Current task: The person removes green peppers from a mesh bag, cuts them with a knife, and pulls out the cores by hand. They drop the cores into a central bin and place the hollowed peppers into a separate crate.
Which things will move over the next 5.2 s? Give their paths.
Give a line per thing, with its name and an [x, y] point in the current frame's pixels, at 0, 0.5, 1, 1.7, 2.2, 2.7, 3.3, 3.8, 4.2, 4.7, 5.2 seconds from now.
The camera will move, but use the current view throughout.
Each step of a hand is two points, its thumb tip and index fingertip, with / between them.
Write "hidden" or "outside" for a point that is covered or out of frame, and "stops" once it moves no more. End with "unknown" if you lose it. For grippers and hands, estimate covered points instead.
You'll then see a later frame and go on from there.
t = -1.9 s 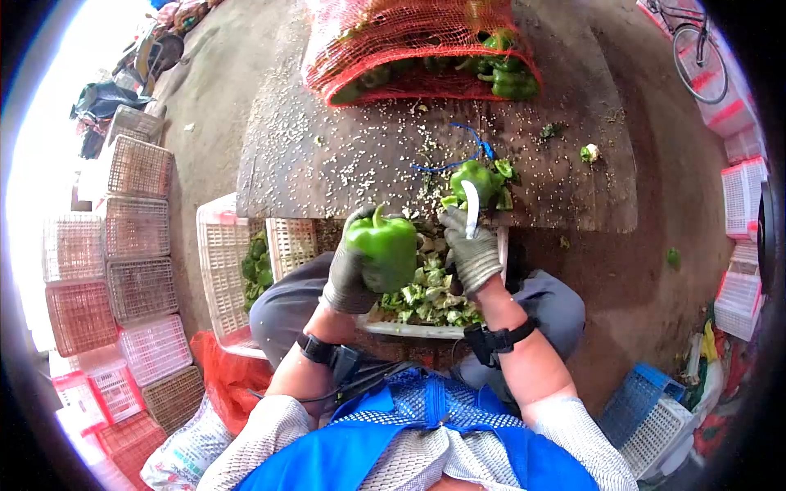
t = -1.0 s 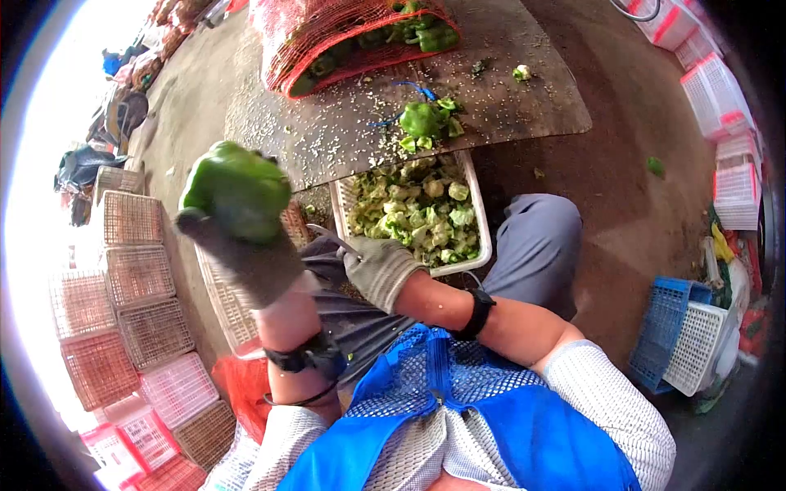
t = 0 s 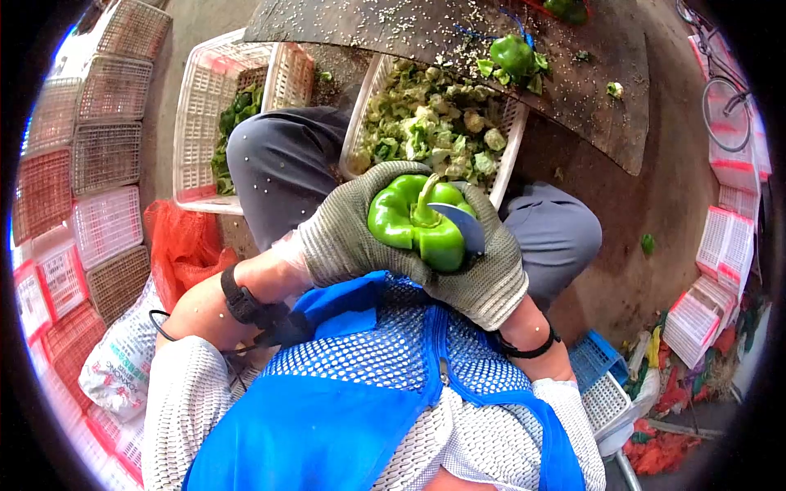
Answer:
curved knife: [467, 230] [560, 177] hidden hidden hidden [496, 225] [557, 143] [434, 90] [527, 127] [570, 138] [504, 134]
large green bell pepper: [420, 222] [482, 223] [364, 155] [374, 243] [403, 207] [444, 272] [489, 196] [192, 134] hidden hidden hidden
green bell pepper: [512, 55] [512, 55] [512, 55] [512, 55] [512, 55] [512, 55] [512, 55] [512, 55] [512, 55] [529, 49] [490, 123]
left hand: [429, 276]/[424, 172] [220, 172]/[285, 134] [299, 163]/[320, 149] [341, 335]/[420, 258] [386, 259]/[422, 221] [416, 345]/[442, 293] [416, 181]/[428, 81] [197, 173]/[183, 143] [353, 64]/[352, 2] [532, 73]/[539, 41] [487, 173]/[531, 66]
right hand: [412, 265]/[444, 187] [460, 268]/[442, 190] [340, 206]/[373, 103] [359, 292]/[376, 189] [422, 265]/[434, 177] [421, 309]/[412, 215] [532, 186]/[481, 151] [379, 122]/[354, 108] [495, 131]/[511, 98] [550, 134]/[537, 124] [441, 157]/[475, 98]

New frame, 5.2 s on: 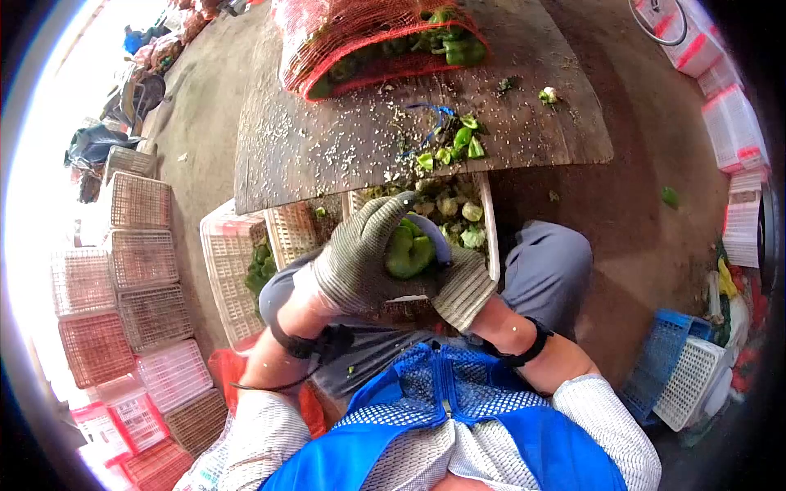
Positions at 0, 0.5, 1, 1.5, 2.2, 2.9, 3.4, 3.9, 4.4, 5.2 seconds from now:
curved knife: [436, 241] [352, 254] [386, 256] [433, 259] [432, 223] [379, 242] [395, 280] [410, 276] [436, 237] [249, 306]
green bell pepper: [409, 249] [314, 214] [378, 273] [396, 276] [396, 274] [353, 278] [386, 313] [396, 310] [408, 271] [247, 322]
left hand: [426, 286]/[410, 193] [273, 206]/[305, 196] [352, 241]/[378, 243] [367, 271]/[380, 246] [264, 249]/[304, 255] [359, 321]/[354, 271] [395, 360]/[404, 313] [419, 349]/[421, 314] [357, 278]/[399, 279] [259, 343]/[251, 321]
right hand: [395, 284]/[400, 226] [358, 287]/[355, 269] [377, 302]/[376, 245] [396, 310]/[404, 233] [394, 273]/[390, 237] [350, 288]/[353, 249] [377, 327]/[378, 261] [393, 324]/[387, 256] [402, 279]/[399, 262] [244, 336]/[234, 307]

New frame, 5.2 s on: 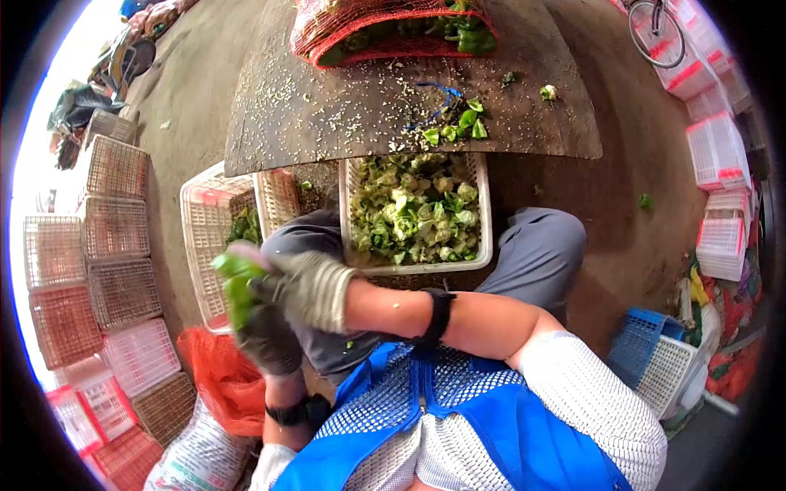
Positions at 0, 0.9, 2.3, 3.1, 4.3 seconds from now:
curved knife: [254, 257] [519, 159] [531, 170] [515, 161] [541, 169]
green pepper scraps: [465, 122] [465, 122] [195, 252] hidden hidden
left hand: [252, 308]/[244, 283] [443, 143]/[435, 138] [194, 238]/[186, 236] [476, 108]/[481, 87] [423, 58]/[409, 41]
right hand: [247, 290]/[234, 259] [497, 168]/[481, 166] [507, 181]/[496, 180] [497, 168]/[485, 168] [524, 176]/[510, 171]

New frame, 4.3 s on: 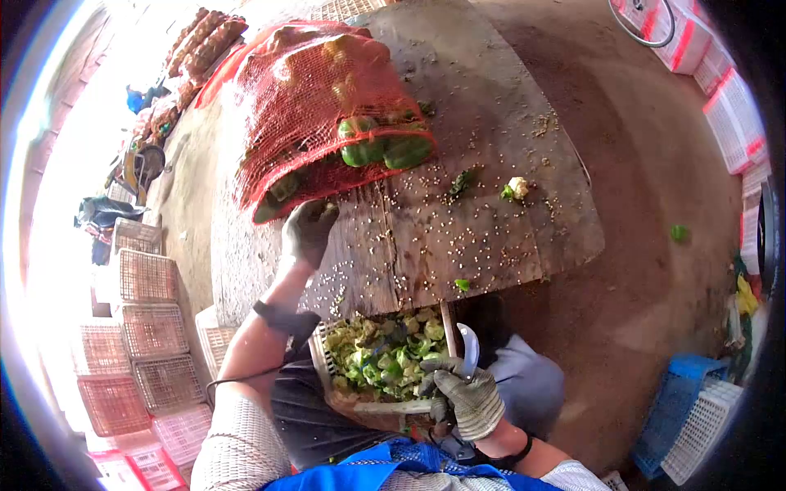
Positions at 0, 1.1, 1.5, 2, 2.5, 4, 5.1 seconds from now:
curved knife: [470, 352] [440, 366] [357, 423] [300, 445] [292, 458] hidden [268, 454]
green bell pepper: [361, 144] [308, 342] [307, 455] [274, 458] [214, 464] [311, 488] [260, 446]
left hand: [336, 209]/[318, 190] [322, 332]/[324, 321] [334, 468]/[306, 411] [317, 471]/[267, 424] [252, 474]/[195, 413] [253, 474]/[278, 455] [276, 453]/[275, 427]
right hand: [437, 373]/[423, 366] [411, 382]/[405, 372] [338, 437]/[330, 417] [296, 462]/[287, 434] [269, 456]/[267, 446] outside/[319, 453] [278, 453]/[260, 424]

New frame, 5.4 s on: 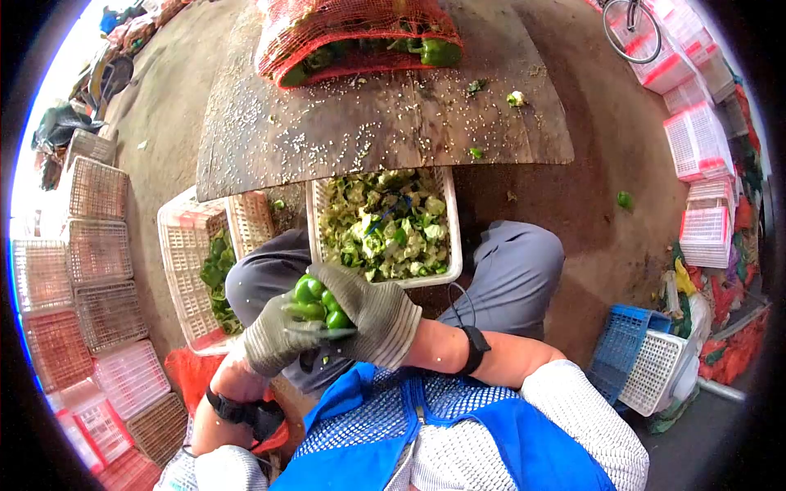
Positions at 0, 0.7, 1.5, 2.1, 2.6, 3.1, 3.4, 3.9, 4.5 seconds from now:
curved knife: [322, 331] [402, 262] [415, 230] [305, 263] [409, 212] [460, 176] [452, 166] [440, 171] [359, 236]
green bell pepper: [319, 304] [371, 284] [394, 275] [250, 305] hidden hidden hidden hidden hidden
long green bell pepper: [441, 53] [441, 53] [441, 53] [441, 53] [441, 53] [445, 54] [452, 67] [378, 178] [338, 254]
left hand: [337, 334]/[339, 306] [396, 335]/[396, 280] [351, 314]/[356, 259] [271, 321]/[233, 286] [262, 201]/[246, 176] [436, 55]/[433, 42] [447, 70]/[445, 59] [359, 158]/[379, 161] [359, 282]/[305, 225]
right hand: [322, 333]/[320, 265] [371, 318]/[369, 241] [400, 262]/[380, 252] [293, 275]/[293, 246] [391, 229]/[382, 209] [448, 177]/[439, 176] [438, 169]/[424, 174] [423, 183]/[415, 170] [370, 274]/[352, 230]

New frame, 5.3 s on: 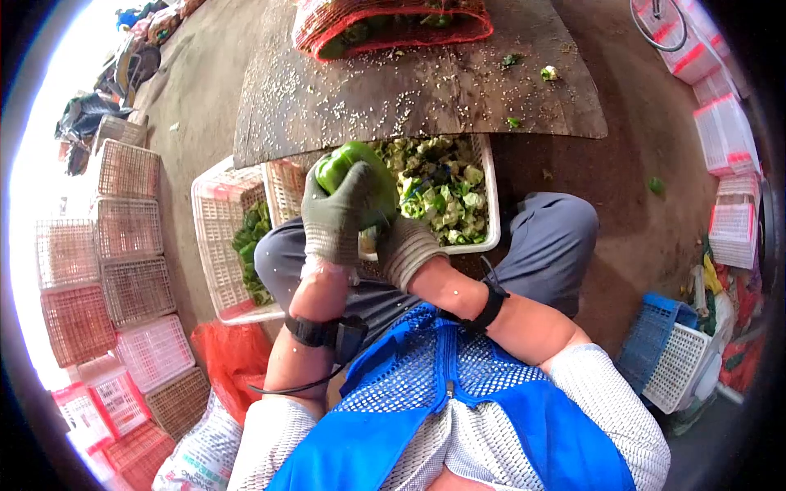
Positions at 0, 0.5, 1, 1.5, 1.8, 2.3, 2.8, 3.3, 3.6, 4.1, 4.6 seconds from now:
curved knife: [435, 204] [449, 215] [463, 204] [478, 176] [500, 138] [394, 156] [283, 187] [204, 216] [252, 197] [356, 183] [403, 179]
long green bell pepper: [360, 182] [373, 192] [436, 214] [428, 228] [344, 147] [369, 143] [256, 221] [217, 299] [260, 232] [340, 217] [396, 199]
left hand: [352, 164]/[342, 152] [347, 170]/[367, 167] [448, 231]/[429, 192] [373, 193]/[417, 183] [313, 132]/[342, 126] [367, 122]/[374, 103] [240, 198]/[249, 181] [183, 297]/[198, 267] [231, 206]/[254, 188] [366, 262]/[332, 210] [411, 255]/[406, 228]
right hand: [360, 242]/[374, 234] [433, 240]/[431, 200] [440, 251]/[434, 186] [453, 222]/[450, 168] [489, 173]/[459, 168] [515, 134]/[475, 129] [427, 146]/[396, 163] [192, 225]/[209, 231] [234, 226]/[242, 202] [344, 198]/[337, 176] [390, 216]/[382, 175]

